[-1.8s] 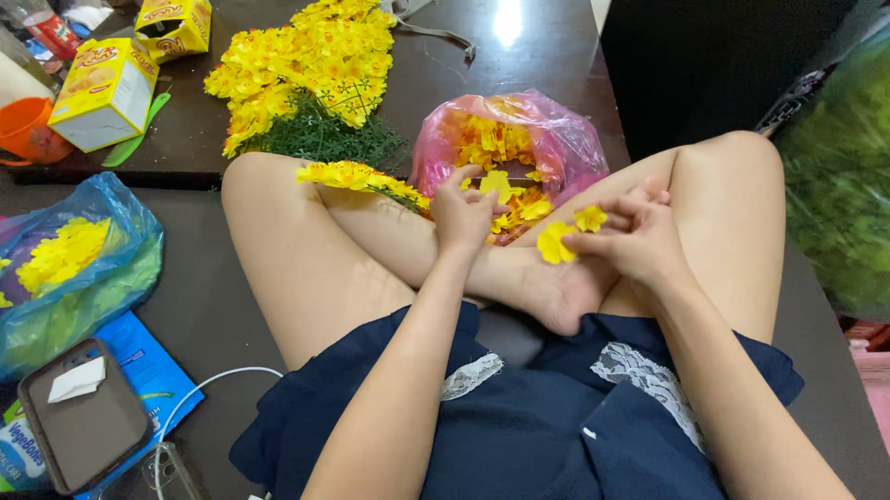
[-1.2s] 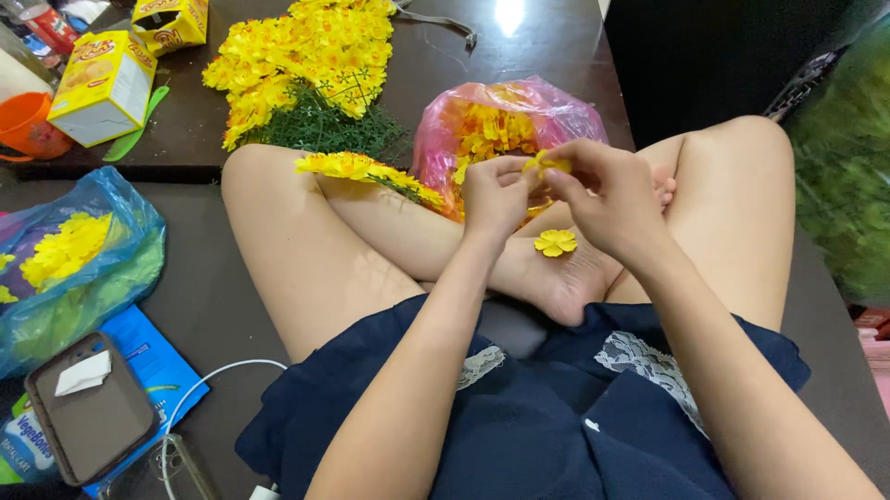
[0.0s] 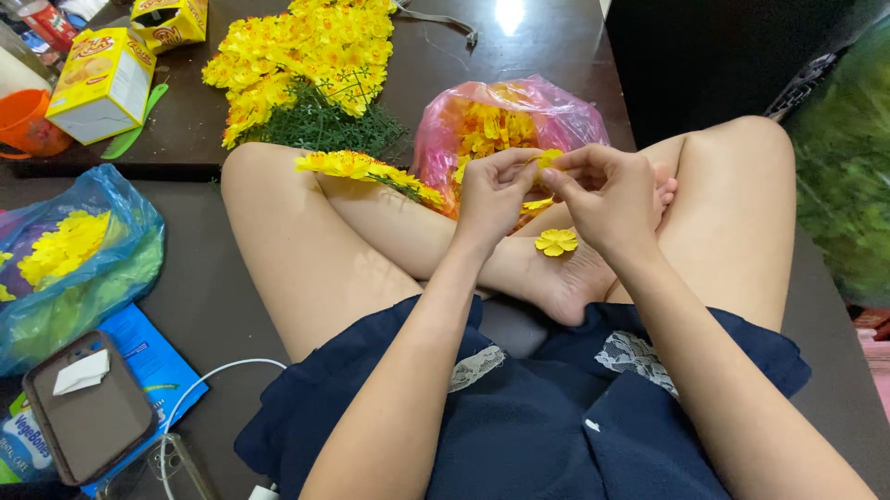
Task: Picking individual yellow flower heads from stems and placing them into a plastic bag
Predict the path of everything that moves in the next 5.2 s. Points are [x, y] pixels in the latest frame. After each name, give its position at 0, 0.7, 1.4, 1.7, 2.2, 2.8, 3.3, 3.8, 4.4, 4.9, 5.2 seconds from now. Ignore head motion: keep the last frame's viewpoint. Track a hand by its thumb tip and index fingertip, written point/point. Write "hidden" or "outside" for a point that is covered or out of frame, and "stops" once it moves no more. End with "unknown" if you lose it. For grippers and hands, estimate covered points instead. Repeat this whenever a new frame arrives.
layered yellow flower head: [548, 161] [558, 162] [606, 163] [614, 169] [588, 179] [604, 189] [602, 189] [589, 170] [655, 218] [584, 197] [556, 205]
flat yellow petal layer: [556, 242] [556, 242] [556, 242] [562, 237] [549, 195] [563, 214] [580, 259] stops
flat yellow petal layer: hidden hidden hidden hidden hidden hidden [549, 188] [551, 193] [622, 249] [615, 266] hidden
left hand: [537, 162]/[544, 152] [551, 162]/[557, 152] [556, 184]/[542, 181] [564, 242]/[554, 221] [546, 174]/[548, 186] [535, 163]/[537, 174] [546, 166]/[548, 178] [559, 168]/[533, 201] [544, 192]/[544, 183] [523, 206]/[540, 185] [501, 183]/[504, 184]
right hand: [545, 174]/[554, 161] [559, 165]/[563, 163] [595, 158]/[600, 144] [614, 167]/[613, 148] [572, 184]/[587, 166] [578, 214]/[600, 173] [572, 200]/[592, 171] [557, 192]/[580, 151] [623, 245]/[642, 230] [555, 206]/[564, 184] [537, 213]/[544, 193]

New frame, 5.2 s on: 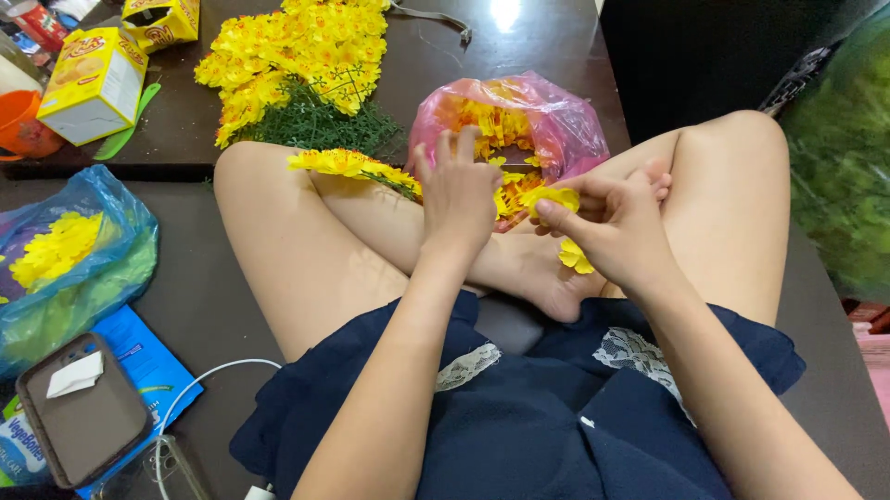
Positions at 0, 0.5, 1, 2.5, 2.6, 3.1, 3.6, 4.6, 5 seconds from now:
green sprig with yellow artificial flowers: [357, 167] [357, 167] [357, 167] [357, 167] [357, 167] [357, 167] [357, 167] [377, 158] [419, 160]
layered yellow flower head: [551, 200] [538, 214] [537, 205] [546, 194] [547, 194] [549, 192] [551, 194] [545, 201] [515, 199]
left hand: [496, 179]/[499, 180] [509, 192]/[496, 191] [492, 173]/[487, 175] [539, 189]/[541, 172] [539, 190]/[542, 175] [536, 196]/[534, 182] [530, 188]/[539, 181] [380, 173]/[376, 165] [436, 181]/[430, 180]
right hand: [531, 208]/[539, 188] [518, 221]/[520, 200] [526, 218]/[543, 187] [538, 198]/[557, 183] [540, 200]/[557, 185] [548, 202]/[567, 188] [525, 202]/[545, 174] [541, 202]/[546, 194] [502, 214]/[513, 186]

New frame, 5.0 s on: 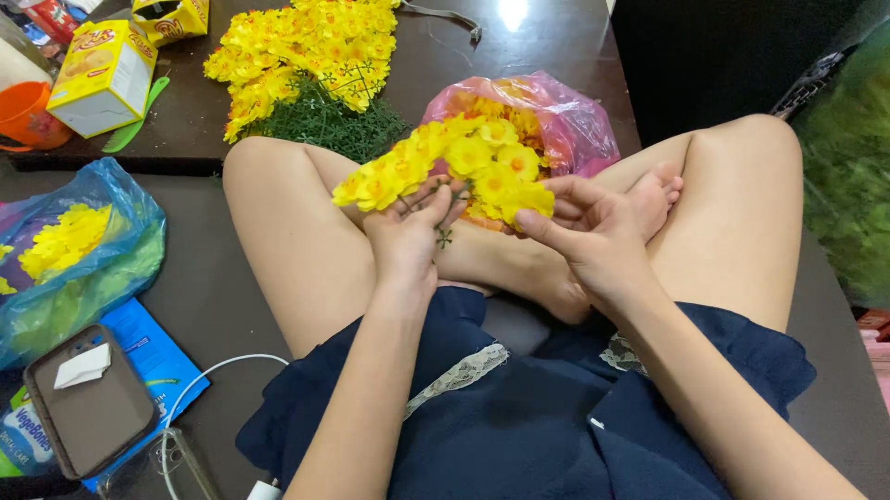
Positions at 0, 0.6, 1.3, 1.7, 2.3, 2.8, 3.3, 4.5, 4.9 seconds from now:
green sprig with yellow artificial flowers: [431, 161] [471, 137] [471, 158] [474, 156] [477, 158] [482, 154] [484, 150] [342, 169] [337, 183]
layered yellow flower head: [528, 203] [489, 205] [496, 214] [501, 212] [502, 209] [503, 205] [506, 199] hidden hidden
left hand: [448, 183]/[441, 181] [484, 182]/[460, 160] [498, 195]/[491, 184] [502, 196]/[491, 182] [504, 196]/[493, 189] [501, 199]/[496, 188] [500, 190]/[496, 181] [351, 183]/[343, 175] [359, 218]/[270, 205]
right hand: [516, 217]/[526, 190] [489, 214]/[498, 201] [491, 219]/[507, 214] [498, 216]/[508, 207] [501, 212]/[508, 207] [504, 207]/[511, 207] [502, 200]/[510, 197] [543, 136]/[554, 137] [519, 190]/[518, 184]

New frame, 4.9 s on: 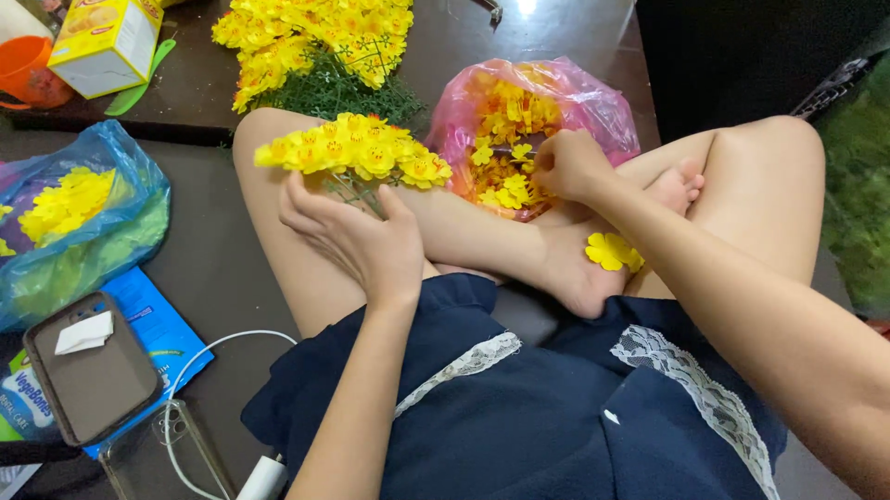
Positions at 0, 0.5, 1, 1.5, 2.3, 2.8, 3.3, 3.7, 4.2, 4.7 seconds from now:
left hand: [380, 192]/[291, 172] [503, 194]/[520, 167] [509, 161]/[515, 151] [523, 144]/[512, 144] [518, 148]/[514, 150] [527, 156]/[522, 139] [551, 161]/[556, 139] [555, 165]/[551, 128] [573, 165]/[577, 154] [566, 159]/[575, 150]
right hand: [538, 176]/[536, 169] [541, 187]/[541, 178] [571, 126]/[567, 135] [552, 148]/[552, 145] [549, 140]/[546, 134] [585, 138]/[578, 130] [580, 157]/[572, 163] [583, 156]/[577, 159] [588, 147]/[580, 159] [582, 155]/[580, 160]

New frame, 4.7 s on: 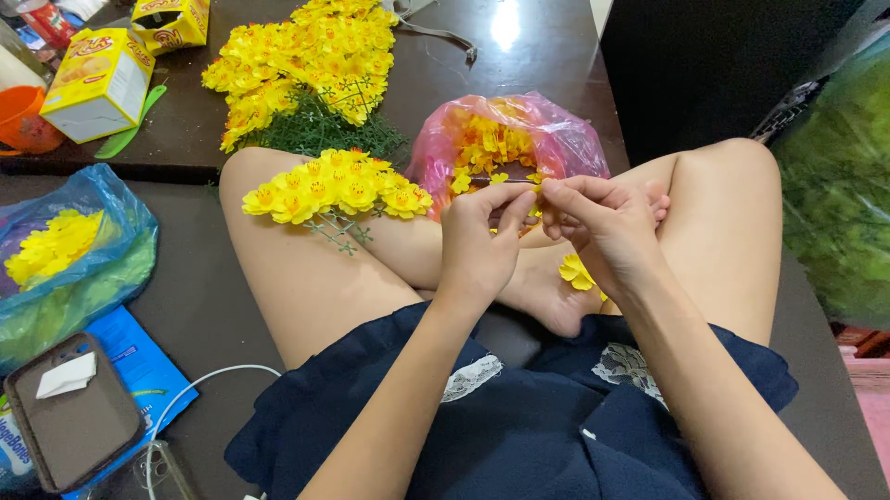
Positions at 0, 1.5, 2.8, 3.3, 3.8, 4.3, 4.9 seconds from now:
small yellow flower head: [538, 189] [535, 191] [533, 206] [536, 207] [552, 186] [516, 189] [528, 190]
left hand: [529, 192]/[538, 183] [529, 190]/[530, 192] [541, 214]/[540, 193] [504, 185]/[510, 181] [535, 185]/[544, 129] [510, 184]/[507, 177] [517, 188]/[515, 176]
right hand: [545, 187]/[543, 192] [541, 192]/[533, 198] [539, 206]/[536, 199] [543, 221]/[542, 210] [566, 203]/[563, 197] [557, 197]/[554, 166] [525, 209]/[531, 194]

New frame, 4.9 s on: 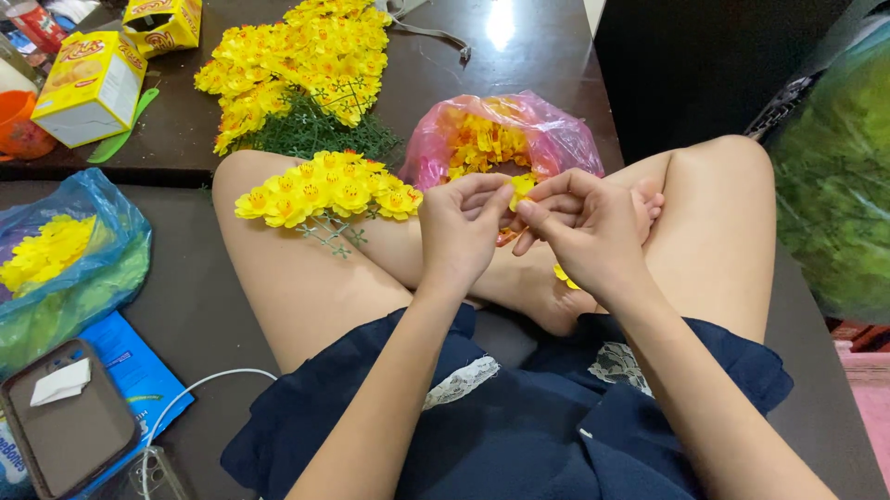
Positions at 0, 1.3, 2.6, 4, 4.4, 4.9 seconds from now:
flat yellow petal layer: [567, 275] [567, 275] [567, 275] [581, 268] [568, 267] [550, 265]
flat yellow petal layer: [605, 282] [605, 282] [605, 282] [605, 282] [630, 245] [575, 204]
small yellow flower head: [520, 190] [537, 198] [551, 196] [673, 193] [661, 198] [584, 196]
left hand: [509, 188]/[508, 177] [523, 197]/[526, 192] [543, 191]/[538, 186] [579, 264]/[583, 250] [633, 228]/[654, 182] [579, 195]/[567, 186]
right hand: [518, 209]/[523, 194] [535, 204]/[545, 195] [562, 200]/[547, 188] [692, 201]/[672, 196] [675, 204]/[671, 199] [579, 215]/[604, 187]

